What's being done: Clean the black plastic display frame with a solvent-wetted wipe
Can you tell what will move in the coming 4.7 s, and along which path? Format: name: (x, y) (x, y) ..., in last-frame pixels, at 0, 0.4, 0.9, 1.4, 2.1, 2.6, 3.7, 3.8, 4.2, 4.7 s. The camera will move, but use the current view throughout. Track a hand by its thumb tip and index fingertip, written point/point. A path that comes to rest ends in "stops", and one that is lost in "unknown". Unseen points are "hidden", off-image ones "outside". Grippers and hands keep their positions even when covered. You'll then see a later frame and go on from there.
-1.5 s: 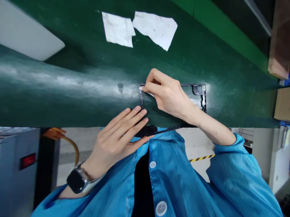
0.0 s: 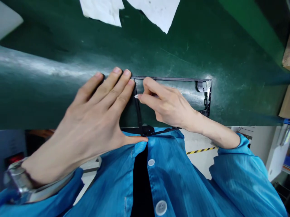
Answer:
black plastic display frame: (173, 105) (172, 104) (172, 103) (171, 102) (169, 99) (169, 98) (171, 103) stops
left hand: (148, 140)/(131, 80) (147, 139)/(134, 82) (147, 141)/(132, 81) (143, 134)/(132, 82) (140, 133)/(132, 84) (141, 136)/(131, 83) (140, 130)/(133, 80) stops
right hand: (147, 92)/(142, 101) (147, 90)/(142, 99) (149, 87)/(140, 98) (143, 90)/(139, 97) (142, 91)/(141, 98) (138, 88)/(132, 92) (146, 98)/(141, 102) (146, 98)/(141, 102) (145, 102)/(142, 104) (148, 96)/(143, 101)

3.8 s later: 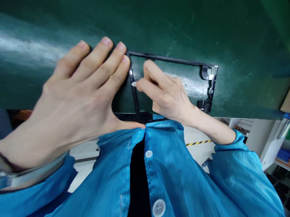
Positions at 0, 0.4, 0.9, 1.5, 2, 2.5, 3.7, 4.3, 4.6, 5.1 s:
folded white wipe: (135, 84) (135, 83) (134, 80) (136, 93) (137, 92) (136, 89) (133, 79) (157, 92) (156, 89) (140, 86)
left hand: (137, 118)/(128, 59) (140, 119)/(128, 59) (139, 119)/(129, 59) (137, 123)/(127, 63) (137, 120)/(129, 62) (138, 122)/(129, 63) (141, 118)/(129, 61) (146, 124)/(129, 59) (144, 119)/(129, 60) (139, 115)/(129, 61)
right hand: (144, 82)/(139, 89) (142, 86)/(140, 90) (146, 78)/(141, 87) (144, 85)/(142, 91) (144, 86)/(142, 93) (145, 89)/(142, 94) (138, 86)/(131, 86) (149, 86)/(135, 77) (144, 98)/(137, 83) (146, 84)/(135, 89)

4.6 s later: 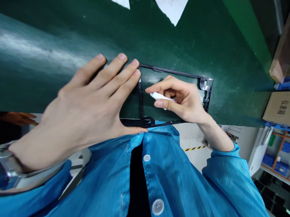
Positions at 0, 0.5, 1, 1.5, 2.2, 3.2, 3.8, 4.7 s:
folded white wipe: (161, 98) (145, 94) (141, 96) (137, 84) (137, 85) (142, 99) (141, 96) (140, 102)
left hand: (145, 125)/(138, 71) (140, 120)/(138, 72) (142, 129)/(137, 73) (144, 133)/(137, 72) (137, 125)/(136, 71) (139, 126)/(137, 71) (136, 123)/(136, 72) (140, 124)/(139, 71)
right hand: (151, 106)/(144, 91) (151, 92)/(140, 96) (150, 95)/(144, 103) (146, 88)/(139, 95) (141, 82)/(142, 95) (155, 93)/(141, 97) (151, 94)/(145, 101) (149, 99)/(144, 105)

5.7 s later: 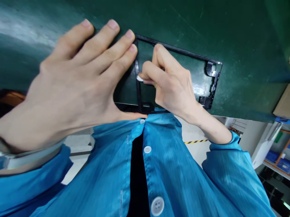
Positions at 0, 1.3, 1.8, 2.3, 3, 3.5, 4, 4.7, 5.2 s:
black plastic display frame: (177, 80) (171, 75) (171, 75) (171, 75) (174, 74) (176, 73) (175, 74) (179, 72) (170, 88)
folded white wipe: (140, 78) (174, 92) (161, 105) (158, 109) (160, 42) (155, 46) (152, 53) (160, 22) (144, 73)
right hand: (146, 71)/(144, 83) (170, 95)/(170, 86) (161, 118)/(162, 103) (165, 105)/(147, 102) (161, 43)/(159, 61) (155, 53)/(157, 68) (153, 45)/(155, 63) (161, 26)/(155, 50) (148, 73)/(145, 81)

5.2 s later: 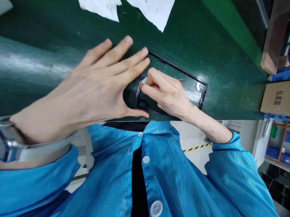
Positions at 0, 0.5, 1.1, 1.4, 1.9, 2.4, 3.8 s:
black plastic display frame: (170, 90) (168, 88) (169, 89) (168, 89) (168, 88) (168, 86) (177, 80)
folded white wipe: (144, 81) (137, 93) (137, 100) (136, 100) (136, 97) hidden (140, 82)
left hand: (143, 121)/(147, 58) (144, 109)/(143, 62) (144, 106)/(145, 61) (143, 104)/(145, 61) (146, 105)/(145, 61) (145, 107)/(143, 59) (150, 93)/(150, 50)
right hand: (149, 80)/(144, 89) (139, 88)/(138, 96) (136, 92)/(137, 99) (137, 91)/(137, 100) (138, 93)/(140, 100) unknown

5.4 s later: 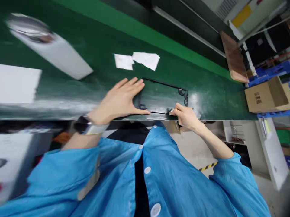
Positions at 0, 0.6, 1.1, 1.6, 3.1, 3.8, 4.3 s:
black plastic display frame: (164, 99) (159, 98) (159, 98) (158, 98) (158, 96) stops
folded white wipe: (172, 112) (168, 115) (156, 111) (153, 110) (167, 111) (156, 114) (152, 114)
left hand: (151, 110)/(145, 83) (145, 112)/(139, 85) unknown
right hand: (176, 112)/(171, 113) (173, 117)/(168, 118) (156, 112)/(159, 119) (156, 113)/(159, 118) (168, 110)/(162, 109) (159, 110)/(150, 108) (156, 110)/(149, 107)

